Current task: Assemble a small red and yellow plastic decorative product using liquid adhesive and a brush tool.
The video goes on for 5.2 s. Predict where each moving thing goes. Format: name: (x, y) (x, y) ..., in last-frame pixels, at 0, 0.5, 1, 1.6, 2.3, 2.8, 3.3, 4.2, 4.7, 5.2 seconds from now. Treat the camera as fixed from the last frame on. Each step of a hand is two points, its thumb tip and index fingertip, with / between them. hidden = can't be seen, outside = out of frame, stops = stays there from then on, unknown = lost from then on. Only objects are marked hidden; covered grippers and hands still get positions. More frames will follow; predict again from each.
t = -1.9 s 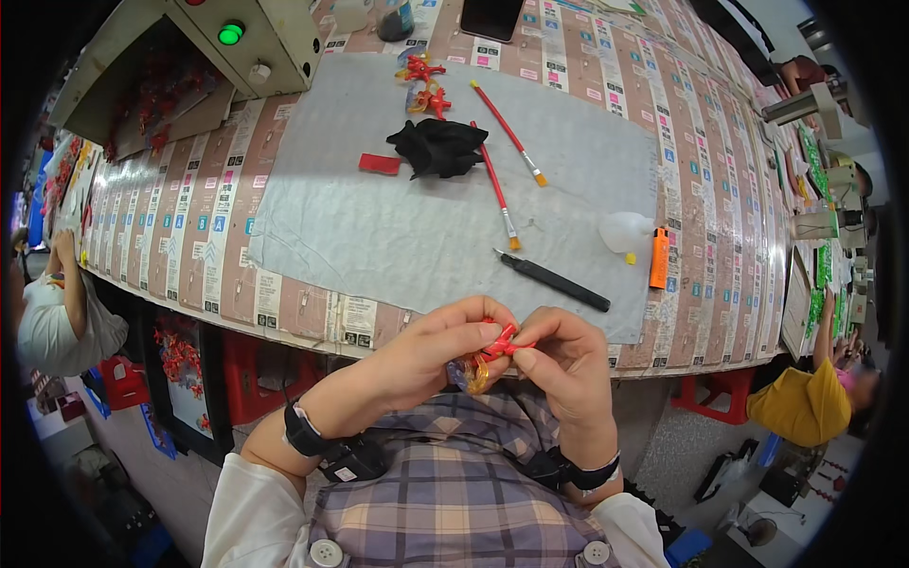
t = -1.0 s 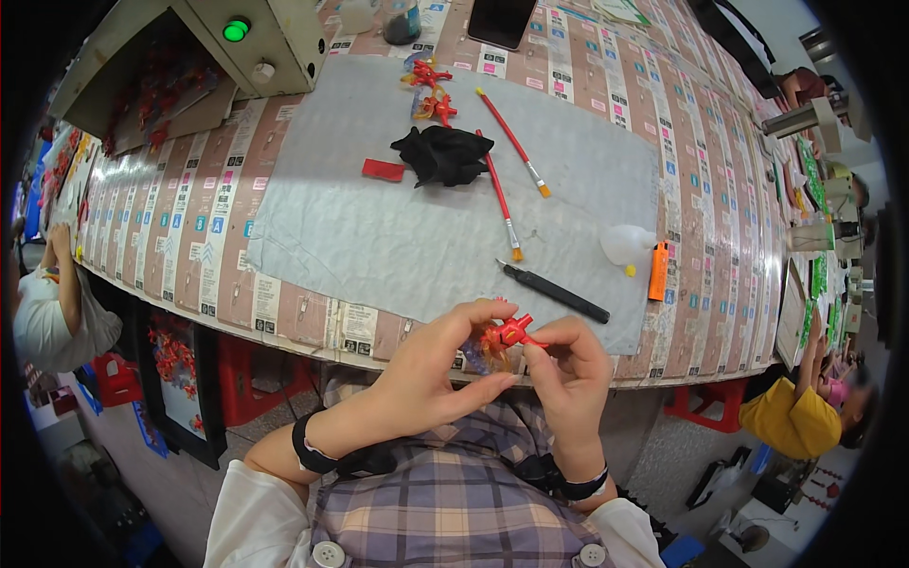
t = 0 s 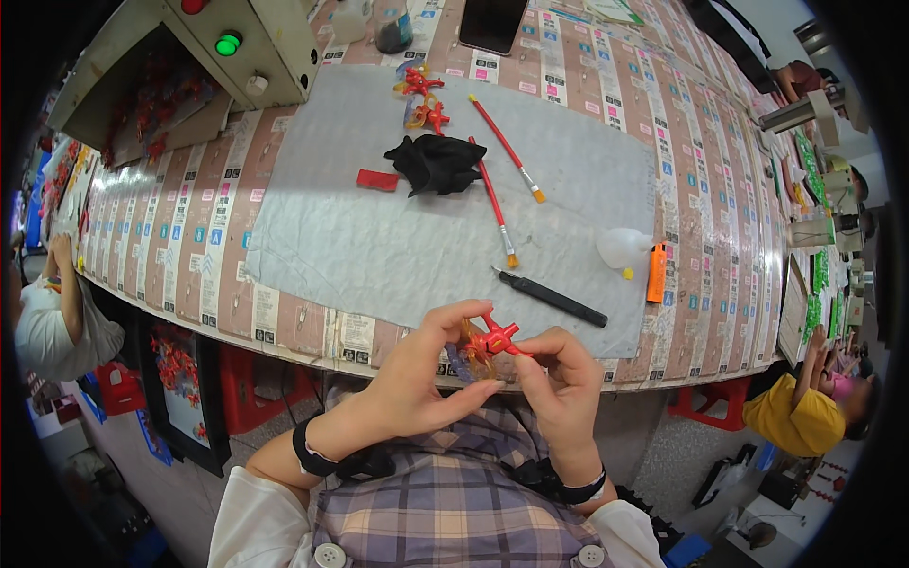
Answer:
red and yellow plastic figurine: (486, 345) (476, 349) (468, 346) (445, 326) (457, 335) (458, 339) (442, 342) (451, 330) stops
translucent white glue bottle: (622, 248) (622, 248) (622, 248) (622, 248) (586, 328) (549, 359) (539, 370) (606, 358) (593, 361) (591, 360)
left hand: (492, 390)/(486, 305) (488, 392)/(477, 319) (487, 371)/(477, 309) (483, 364)/(447, 305) (489, 362)/(459, 318) (492, 379)/(465, 300) (475, 386)/(455, 303) (487, 359)/(461, 296) stops
right hand: (513, 359)/(517, 349) (501, 370)/(509, 362) (490, 372)/(494, 364) (656, 266)/(671, 246) (564, 355)/(569, 312) (548, 383)/(532, 330) (547, 391)/(518, 344) (625, 380)/(617, 332) (604, 380)/(610, 332) (598, 376)/(608, 331)

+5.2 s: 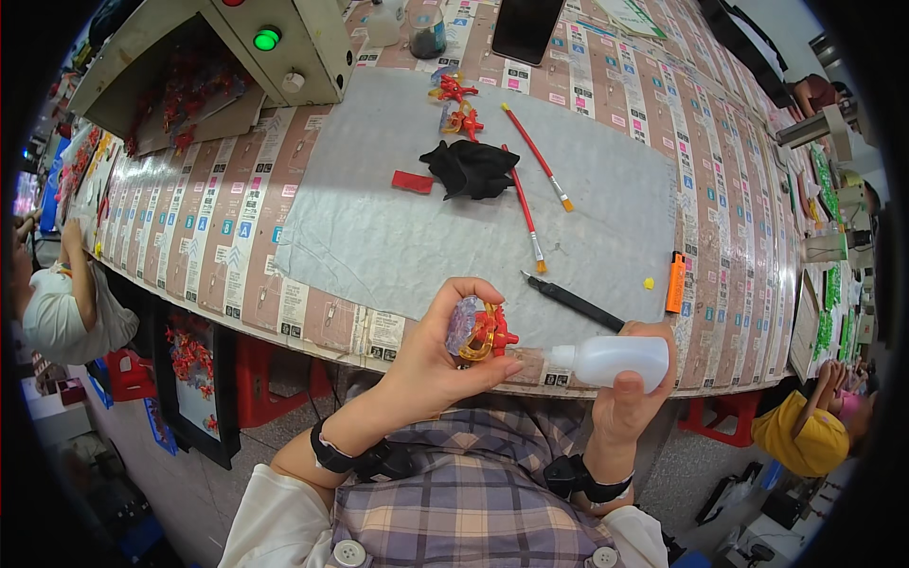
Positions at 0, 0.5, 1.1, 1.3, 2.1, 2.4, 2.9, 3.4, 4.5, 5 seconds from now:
red and yellow plastic figurine: (481, 331) (483, 331) (488, 331) (487, 323) (489, 339) (480, 352) (489, 381) stops
translucent white glue bottle: (616, 362) (614, 360) (664, 296) (649, 266) (641, 260) stops
left hand: (516, 366)/(496, 301) (516, 365)/(496, 302) (507, 360)/(494, 303) (476, 325)/(480, 300) (491, 345)/(500, 313) (485, 352)/(490, 333) (476, 369)/(488, 366) (486, 368)/(490, 366) (487, 375)/(484, 368) (485, 375)/(482, 371)
right hand: (623, 377)/(631, 336) (620, 376)/(628, 338) (656, 301)/(675, 281) (635, 272)/(651, 253) (544, 347)/(550, 328) (511, 364)/(518, 353) (513, 374)/(519, 364) (512, 374)/(519, 364) (505, 376)/(516, 370) (501, 377)/(510, 373)

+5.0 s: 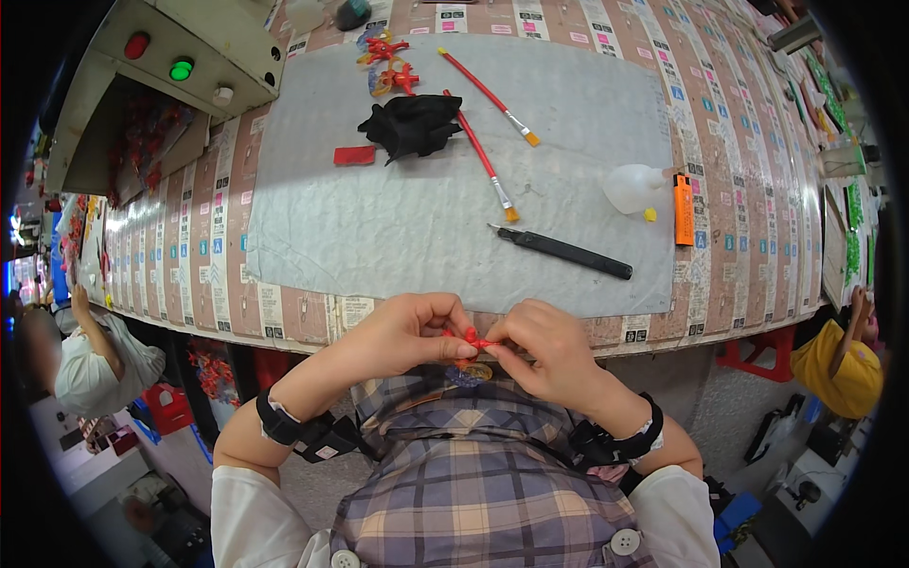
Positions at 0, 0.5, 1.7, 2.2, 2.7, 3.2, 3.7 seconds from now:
red and yellow plastic figurine: (472, 356) (474, 354) (475, 353) (475, 353) (476, 353) (475, 353) (460, 558)
left hand: (470, 348)/(468, 343) (470, 351)/(465, 345) (471, 353)/(470, 347) (475, 353)/(474, 345) (475, 352)/(474, 345) (473, 354)/(469, 343) (328, 540)/(285, 523)
right hand: (490, 347)/(498, 342) (491, 349)/(502, 345) (494, 351)/(503, 344) (496, 349)/(500, 342) (495, 348)/(502, 342) (503, 355)/(508, 347) (479, 563)/outside

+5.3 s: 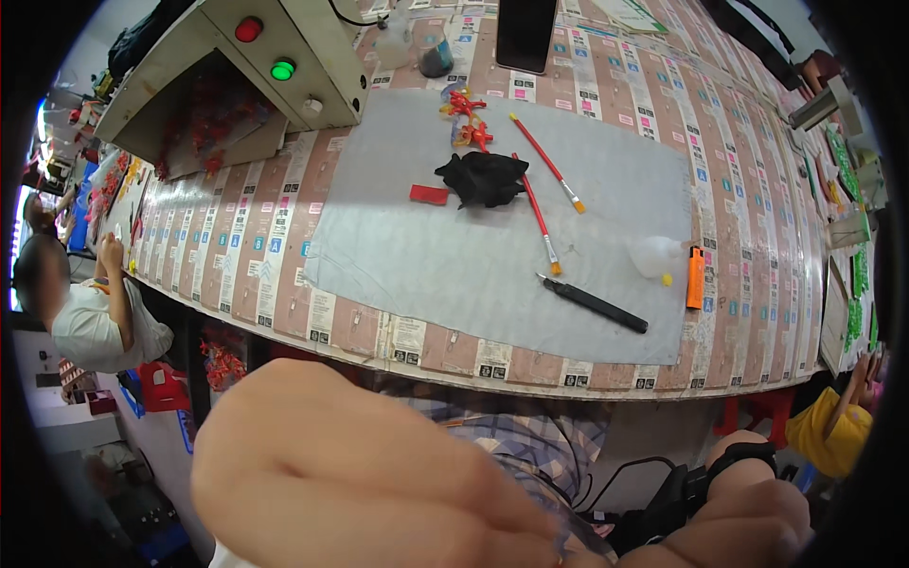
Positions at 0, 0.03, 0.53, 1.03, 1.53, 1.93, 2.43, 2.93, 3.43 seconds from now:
red and yellow plastic figurine: (550, 565) (550, 567) (492, 355) (488, 360) stops
left hand: (452, 518)/(490, 504) (457, 502)/(487, 480) (495, 346)/(491, 342) (488, 356)/(485, 350) stops
right hand: (540, 559)/(559, 528) (542, 536)/(558, 502) (514, 352)/(522, 344) (508, 358)/(516, 349) stops

